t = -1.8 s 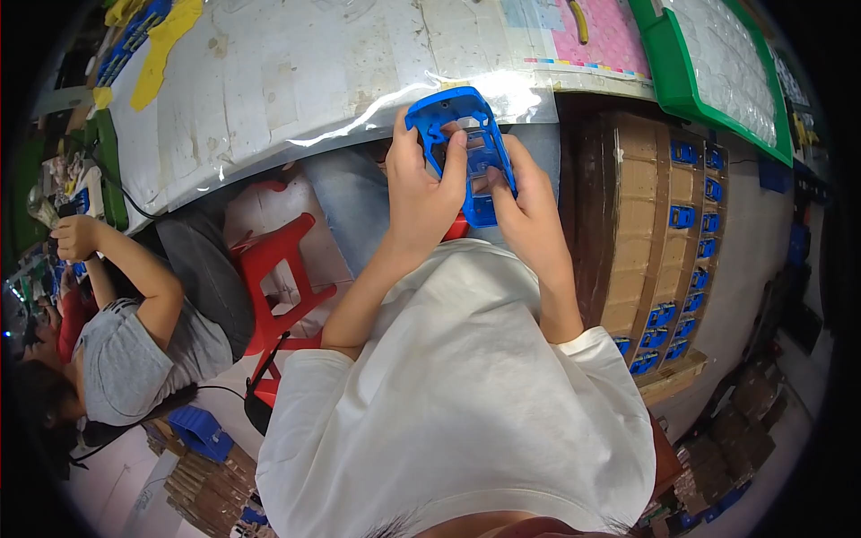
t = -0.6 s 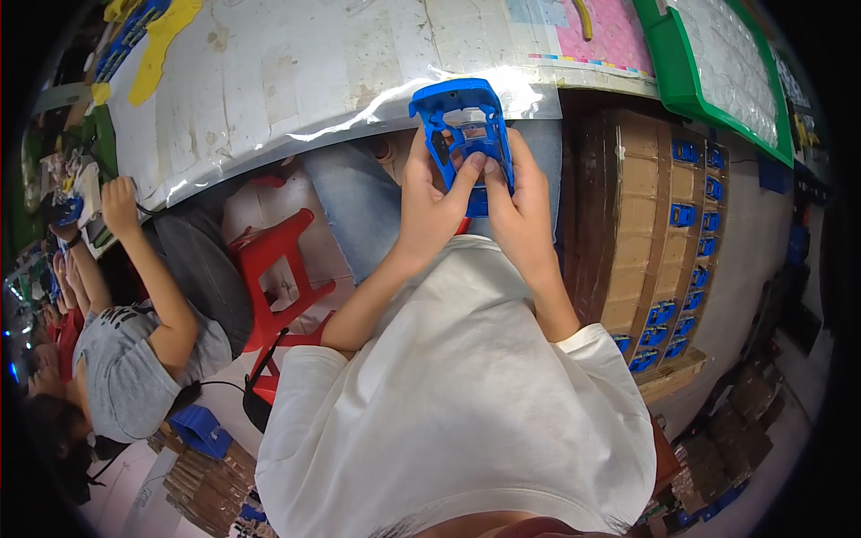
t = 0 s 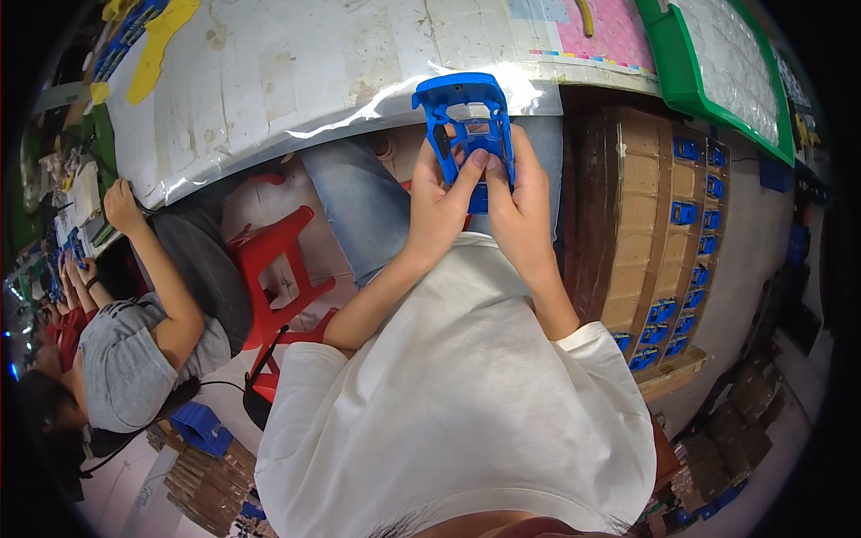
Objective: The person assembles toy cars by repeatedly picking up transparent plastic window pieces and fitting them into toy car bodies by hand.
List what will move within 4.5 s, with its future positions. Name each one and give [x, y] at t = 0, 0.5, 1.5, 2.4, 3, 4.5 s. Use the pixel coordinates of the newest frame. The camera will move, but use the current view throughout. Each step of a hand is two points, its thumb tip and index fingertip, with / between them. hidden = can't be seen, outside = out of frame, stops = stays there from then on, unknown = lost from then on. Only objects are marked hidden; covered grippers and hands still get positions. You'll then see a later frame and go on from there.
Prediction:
blue toy car body: [467, 139] [476, 122] [133, 140] [133, 140] hidden hidden
blue toy car body: [683, 213] [683, 213] [680, 210] [709, 222] [562, 161] [562, 166]
clear plastic window piece: hidden hidden hidden [390, 45] [460, 69] [558, 204]
left hand: [483, 156]/[470, 126] [495, 169]/[453, 107] [244, 47]/[230, 28] [410, 77]/[391, 44] [456, 104]/[462, 88] [528, 252]/[551, 250]
right hand: [491, 160]/[482, 127] [480, 162]/[482, 123] [675, 204]/[687, 219] [711, 220]/[716, 238] [605, 165]/[556, 113] [607, 155]/[551, 114]

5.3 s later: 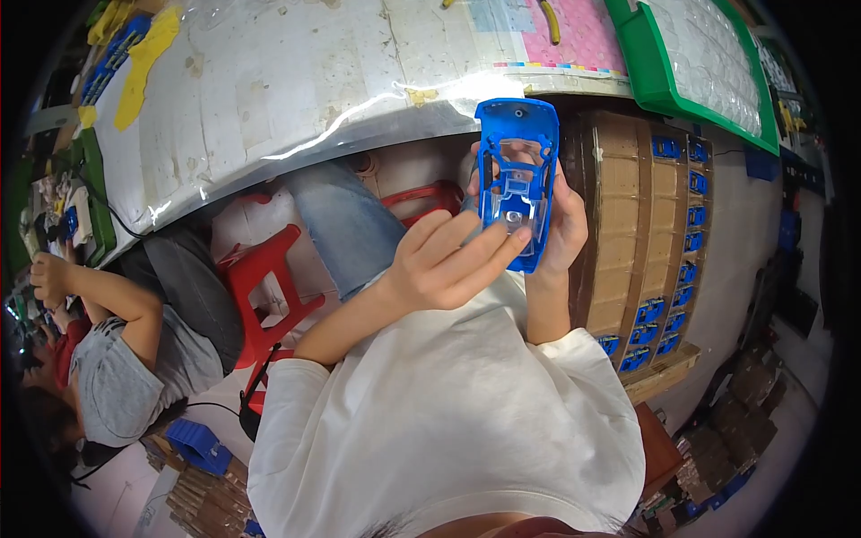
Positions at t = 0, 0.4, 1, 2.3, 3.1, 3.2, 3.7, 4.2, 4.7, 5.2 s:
blue toy car body: [514, 184] [502, 184] [466, 176] [452, 157] [450, 160] [450, 161] [444, 164] [453, 158] [449, 159] [444, 161]
clear plastic window piece: [513, 202] [506, 189] [471, 171] [458, 152] [455, 154] [455, 155] [452, 157] [459, 151] [455, 153] [451, 152]
left hand: [495, 245]/[517, 233] [491, 235]/[486, 209] [462, 156]/[444, 139] [469, 166]/[454, 139] [468, 175]/[464, 147] [469, 175]/[465, 148] [469, 174]/[459, 147] [465, 179]/[464, 151] [467, 177]/[464, 149] [464, 169]/[455, 151]
right hand: [564, 172]/[507, 132] [549, 171]/[502, 130] [479, 167]/[476, 156] [475, 172]/[464, 159] [476, 172]/[464, 159] [476, 173]/[464, 159] stops

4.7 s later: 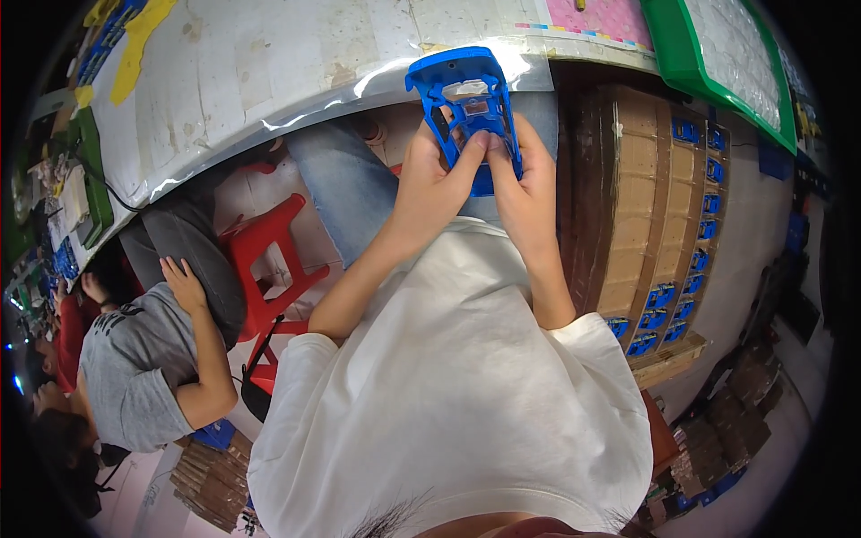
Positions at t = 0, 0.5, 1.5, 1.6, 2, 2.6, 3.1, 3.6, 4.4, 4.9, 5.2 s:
blue toy car body: [468, 117] [462, 119] [468, 115] [468, 116] [467, 120] [446, 109] [128, 127] [117, 132] hidden hidden hidden
blue toy car body: hidden hidden hidden hidden hidden hidden [603, 349] [617, 344] [543, 183] [559, 209] [548, 200]
clear plastic window piece: hidden hidden hidden hidden hidden hidden hidden outside [419, 101] [479, 141] [487, 167]
left hand: [486, 139]/[483, 109] [482, 131]/[473, 112] [481, 134]/[466, 94] [480, 134]/[465, 94] [481, 134]/[477, 114] [450, 134]/[406, 75] [147, 123]/[133, 143] outside [380, 151]/[396, 136] [452, 192]/[445, 187] [469, 201]/[447, 191]
right hand: [490, 136]/[481, 119] [487, 136]/[478, 119] [487, 139]/[482, 132] [487, 138]/[483, 132] [485, 137]/[482, 134] [435, 187]/[471, 107] [610, 317]/[619, 330] [623, 316]/[627, 332] [600, 175]/[532, 120] [618, 198]/[544, 149] [599, 186]/[512, 148]

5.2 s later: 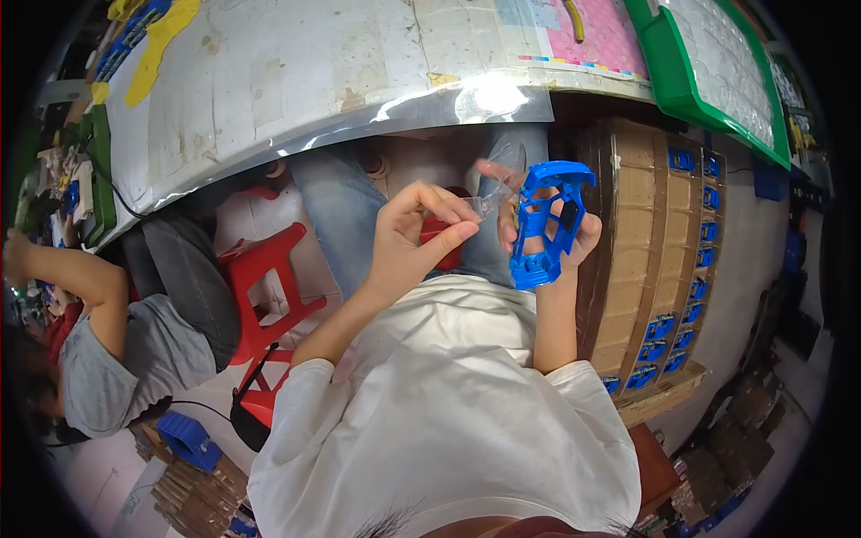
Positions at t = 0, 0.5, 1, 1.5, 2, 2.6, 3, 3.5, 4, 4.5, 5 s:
blue toy car body: [549, 225] [486, 248] [517, 205] [520, 208] [507, 214] [504, 196] [510, 214] [526, 211] [533, 211] [528, 213] [517, 212]
clear plastic window piece: [490, 196] [451, 192] [520, 236] [507, 253] [493, 253] [473, 254] [457, 255] [475, 256] [513, 262] [519, 229] [517, 217]
left hand: [471, 229]/[449, 219] [456, 200]/[468, 182] [485, 285]/[490, 288] [479, 286]/[494, 286] [481, 298]/[518, 257] [492, 250]/[548, 201] [446, 265]/[463, 240] [495, 308]/[502, 312] [495, 294]/[501, 305] [498, 269]/[508, 272] [512, 278]/[509, 247]
right hand: [598, 213]/[513, 178] [518, 249]/[464, 210] [555, 179]/[497, 162] [556, 193]/[517, 164] [543, 203]/[505, 168] [583, 203]/[508, 162] [584, 195]/[501, 166] [583, 192]/[516, 164] [591, 197]/[527, 165] [570, 206]/[528, 165] [558, 202]/[517, 165]

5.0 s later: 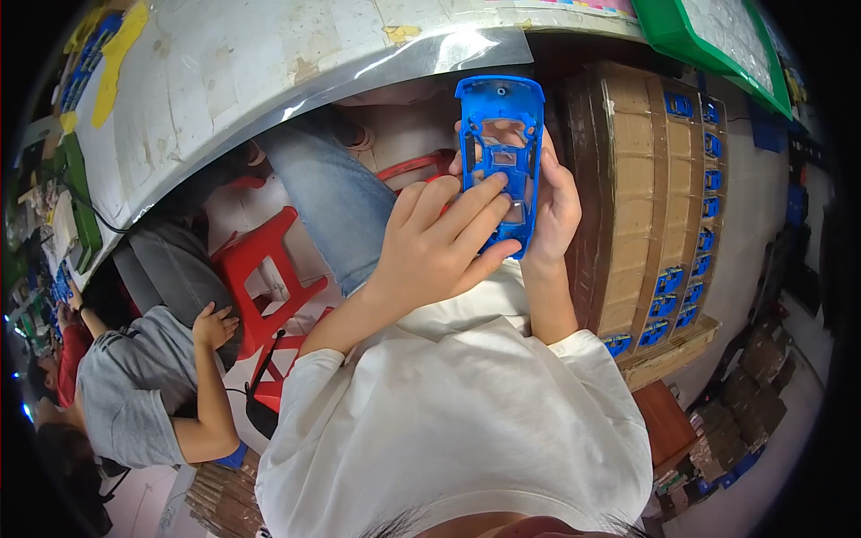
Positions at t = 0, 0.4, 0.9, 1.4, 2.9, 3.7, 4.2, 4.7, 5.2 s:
blue toy car body: [500, 165] [483, 183] [471, 172] [470, 173] [459, 149] [468, 150] [459, 149] [459, 146] [471, 142]
clear plastic window piece: [503, 172] [486, 187] [473, 176] [472, 177] [462, 145] [469, 146] [464, 145] [462, 141] [470, 138]
left hand: [505, 242]/[498, 207] [475, 151]/[451, 117] [462, 148]/[445, 133] [461, 159]/[446, 142] [471, 167]/[460, 136] [466, 172]/[462, 128] [471, 168]/[459, 132] stops
right hand: [549, 151]/[498, 114] [531, 165]/[491, 124] [482, 157]/[484, 149] [479, 163]/[480, 142] [482, 172]/[469, 142] [480, 174]/[471, 147] [476, 173]/[468, 145] [474, 168]/[465, 145] [477, 161]/[469, 139]

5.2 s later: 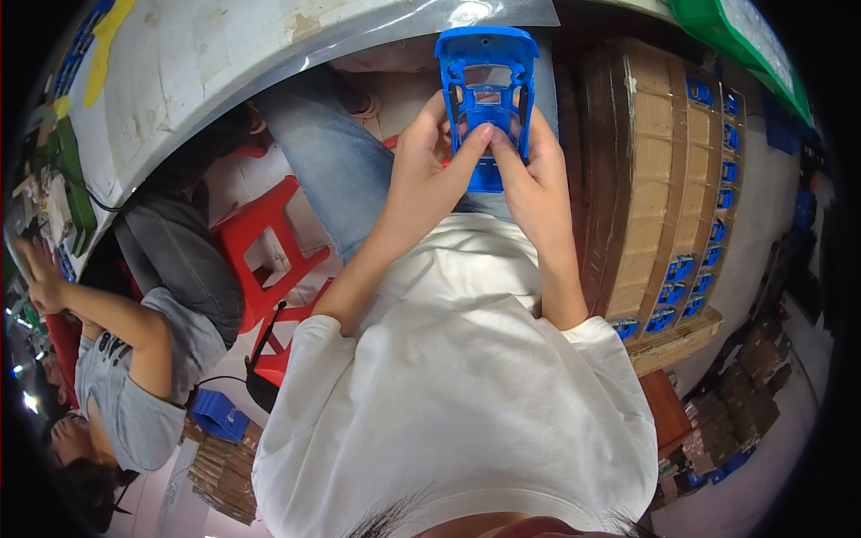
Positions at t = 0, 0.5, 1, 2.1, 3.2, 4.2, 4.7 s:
blue toy car body: [487, 108] [478, 112] [487, 114] [377, 129] [105, 124] stops
blue toy car body: [700, 93] [700, 93] [700, 93] [700, 93] [701, 94] [625, 114] [618, 121]
clear plastic window piece: hidden hidden hidden hidden outside outside [459, 99]
left hand: [490, 133]/[482, 94] [485, 128]/[480, 104] [484, 125]/[470, 93] [384, 101]/[380, 83] outside outside [448, 151]/[456, 134]
right hand: [494, 127]/[486, 103] [489, 127]/[480, 109] [490, 133]/[485, 109] [468, 173]/[478, 110] [701, 86]/[706, 96] [650, 129]/[613, 85] [645, 139]/[602, 86]

